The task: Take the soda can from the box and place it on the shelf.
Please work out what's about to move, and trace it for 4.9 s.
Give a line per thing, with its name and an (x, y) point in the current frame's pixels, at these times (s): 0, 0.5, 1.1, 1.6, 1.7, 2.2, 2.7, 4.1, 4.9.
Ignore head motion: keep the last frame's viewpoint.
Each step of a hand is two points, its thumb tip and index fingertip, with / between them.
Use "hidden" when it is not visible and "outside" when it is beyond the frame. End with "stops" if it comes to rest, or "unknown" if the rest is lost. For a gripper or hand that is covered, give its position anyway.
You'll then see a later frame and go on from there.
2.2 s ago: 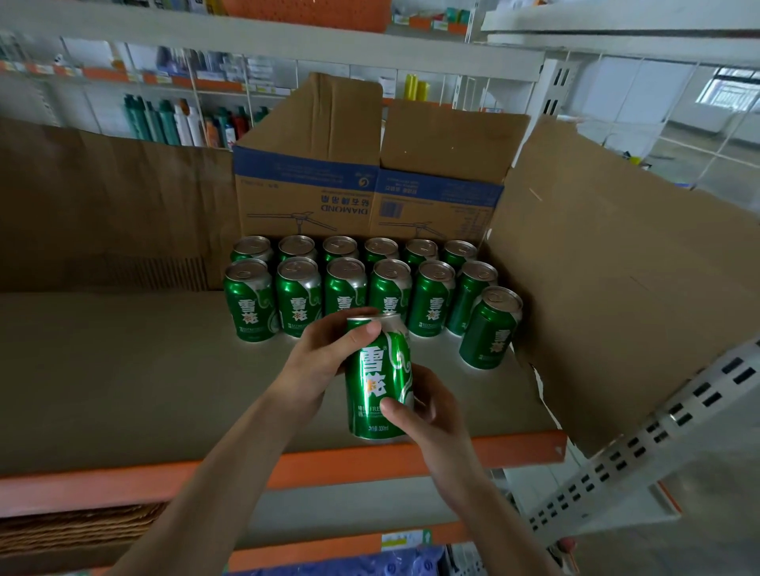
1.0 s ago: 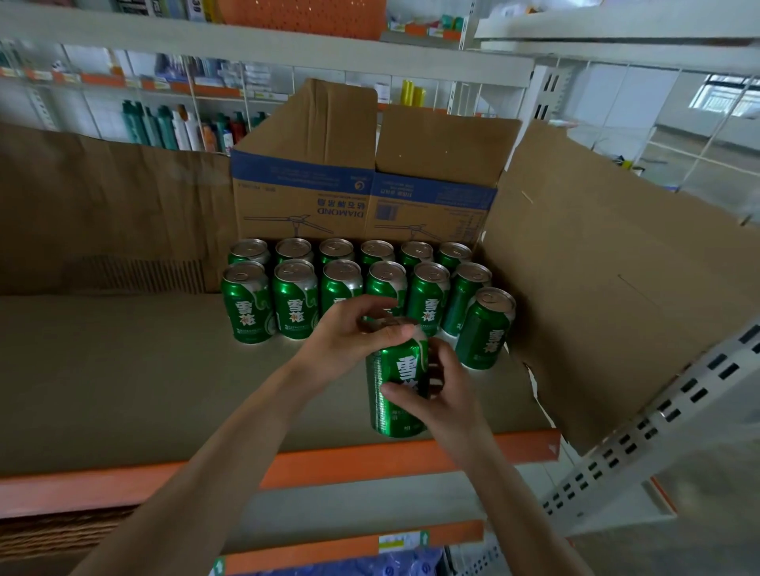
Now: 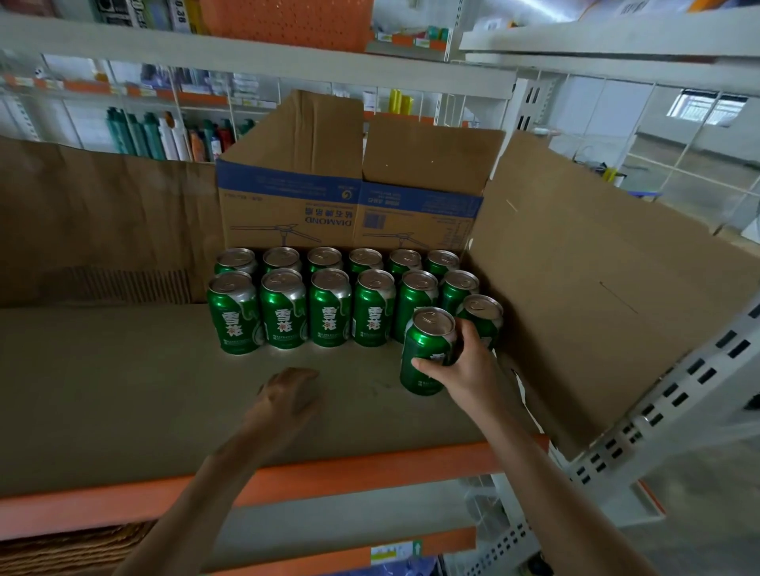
left hand: (320, 399)/(316, 376) (314, 405)/(314, 383) (309, 411)/(312, 387) (313, 411)/(314, 383) (312, 410)/(313, 384) (315, 410)/(314, 383) (314, 413)/(313, 387) (291, 571)/(295, 492) outside
right hand: (411, 362)/(437, 328) (412, 358)/(448, 306) (413, 337)/(426, 304) (412, 326)/(423, 291) (411, 324)/(423, 289) (417, 323)/(436, 301) (415, 324)/(418, 296) (384, 561)/(407, 484) outside

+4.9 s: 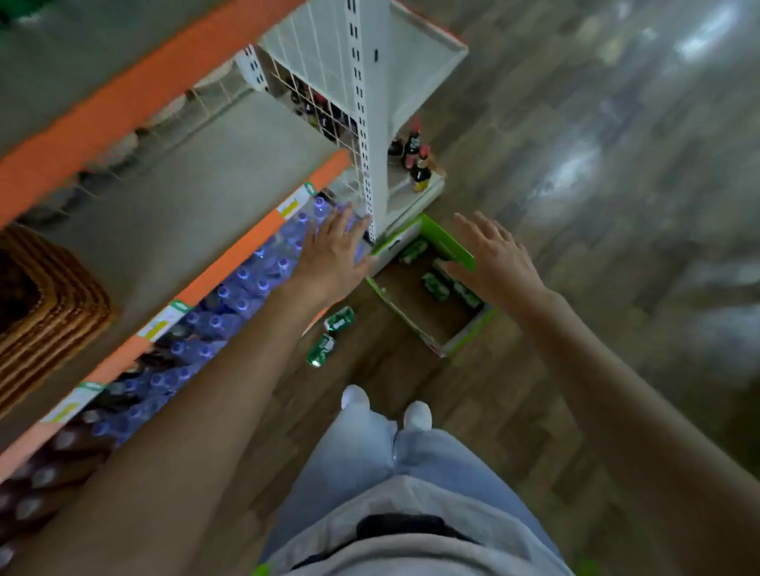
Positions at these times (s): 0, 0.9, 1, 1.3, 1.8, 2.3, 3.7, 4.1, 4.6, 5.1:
green soda can: (436, 286) (436, 286) (436, 286) (436, 286) (436, 286) (436, 286) (432, 291) (429, 286) (430, 273) (434, 249)
green soda can: (468, 295) (468, 295) (468, 295) (468, 295) (468, 295) (468, 295) (461, 298) (459, 299) (461, 295) (475, 278)
left hand: (373, 252)/(364, 209) (449, 216)/(466, 191) (449, 226)/(465, 202) (455, 239)/(469, 219) (444, 273)/(456, 258) (435, 288)/(444, 273) (427, 296)/(441, 282) (425, 291)/(439, 276) (425, 279)/(442, 262) (428, 255)/(446, 233)
right hand: (443, 260)/(457, 208) (481, 240)/(518, 221) (483, 249)/(515, 232) (482, 263)/(506, 248) (470, 289)/(489, 277) (456, 295)/(472, 284) (451, 302)/(465, 284) (449, 303)/(464, 286) (452, 300)/(469, 278) (461, 284)/(485, 265)

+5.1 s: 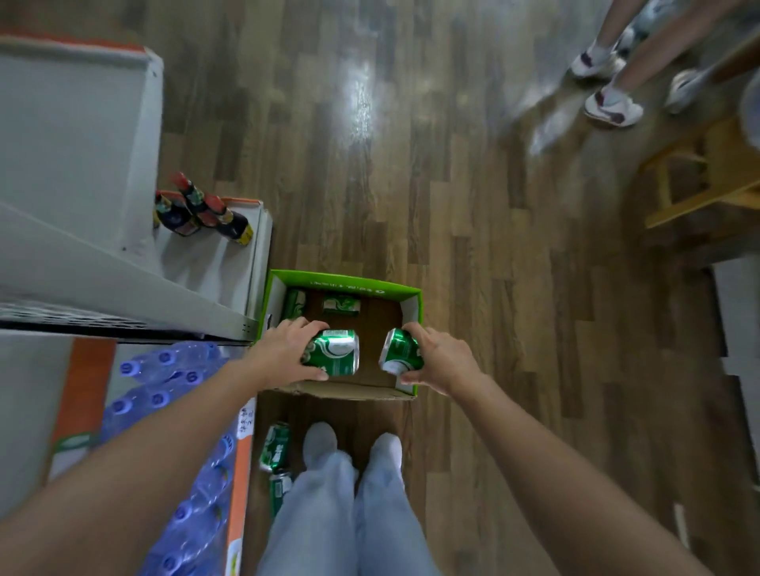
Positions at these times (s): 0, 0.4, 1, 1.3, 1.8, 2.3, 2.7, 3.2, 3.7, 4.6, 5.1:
green soda can: (330, 353) (272, 388) outside hidden hidden hidden hidden hidden hidden hidden hidden
green soda can: (405, 353) (397, 371) (328, 377) (242, 429) hidden hidden hidden hidden hidden hidden hidden
left hand: (330, 369)/(328, 318) (290, 399)/(286, 323) (210, 551)/(170, 416) outside/(50, 569) unknown
right hand: (396, 374)/(402, 324) (388, 399)/(393, 325) (335, 416)/(286, 302) (284, 464)/(177, 348) unknown

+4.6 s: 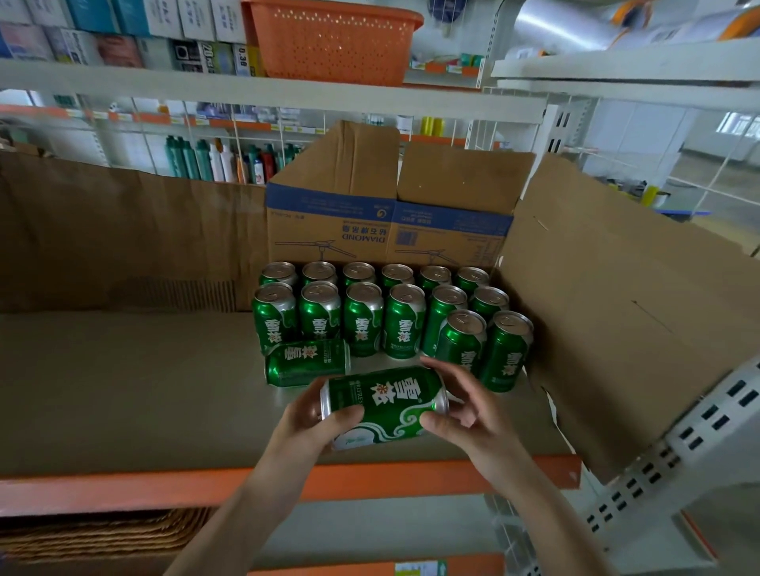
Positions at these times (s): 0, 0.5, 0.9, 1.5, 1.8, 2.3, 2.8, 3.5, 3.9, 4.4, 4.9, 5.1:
green soda can: (384, 406) (377, 427) (379, 431) (395, 410) (405, 406) (413, 393) (412, 386) (410, 350) stops
left hand: (368, 436)/(342, 361) (383, 452)/(368, 400) (390, 450)/(377, 403) (405, 434)/(395, 386) (411, 462)/(406, 406) (419, 446)/(404, 396) (423, 444)/(403, 385) (371, 440)/(365, 397) (367, 441)/(366, 394) (365, 436)/(367, 397) stops
right hand: (415, 426)/(418, 366) (402, 430)/(394, 362) (400, 427)/(403, 354) (407, 406)/(412, 363) (424, 403)/(411, 357) (420, 350)/(410, 310) (412, 351)/(408, 328) (401, 337)/(402, 311) (406, 335)/(408, 308) (408, 337)/(408, 306) (411, 335)/(415, 293) (425, 358)/(422, 334)

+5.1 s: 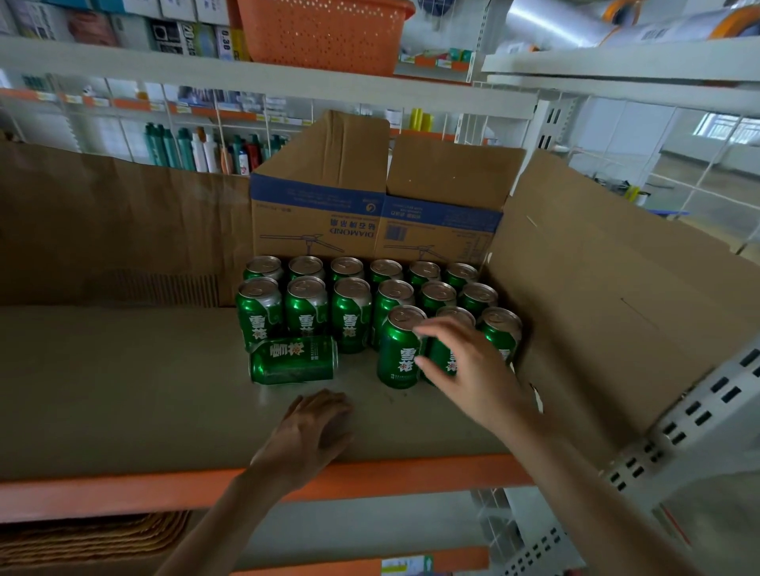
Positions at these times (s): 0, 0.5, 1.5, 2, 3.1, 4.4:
green soda can: (293, 359) (293, 359) (308, 363) (355, 389) (371, 390) (382, 401)
left hand: (350, 433)/(354, 397) (316, 391)/(309, 352) (298, 394)/(291, 338) (336, 415)/(349, 350) (365, 377)/(353, 341) (398, 341)/(400, 340)
right hand: (414, 355)/(412, 330) (403, 442)/(404, 411) (401, 438)/(404, 416) (360, 429)/(393, 351) (369, 453)/(388, 393) (369, 451)/(394, 402)

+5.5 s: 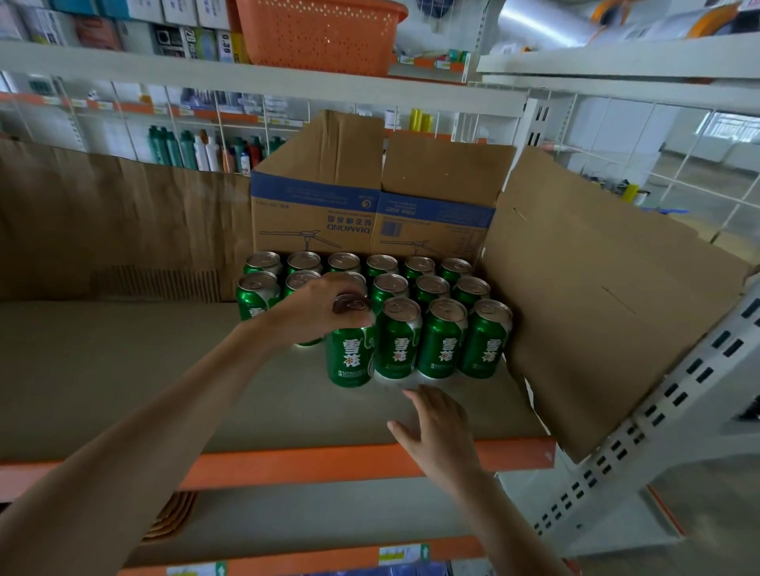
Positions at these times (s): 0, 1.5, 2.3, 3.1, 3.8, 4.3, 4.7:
left hand: (374, 317)/(371, 295) (355, 351)/(344, 299) (349, 476)/(342, 417) outside outside outside outside
right hand: (389, 420)/(402, 399) (392, 418)/(406, 411) (389, 488)/(406, 430) outside outside outside outside

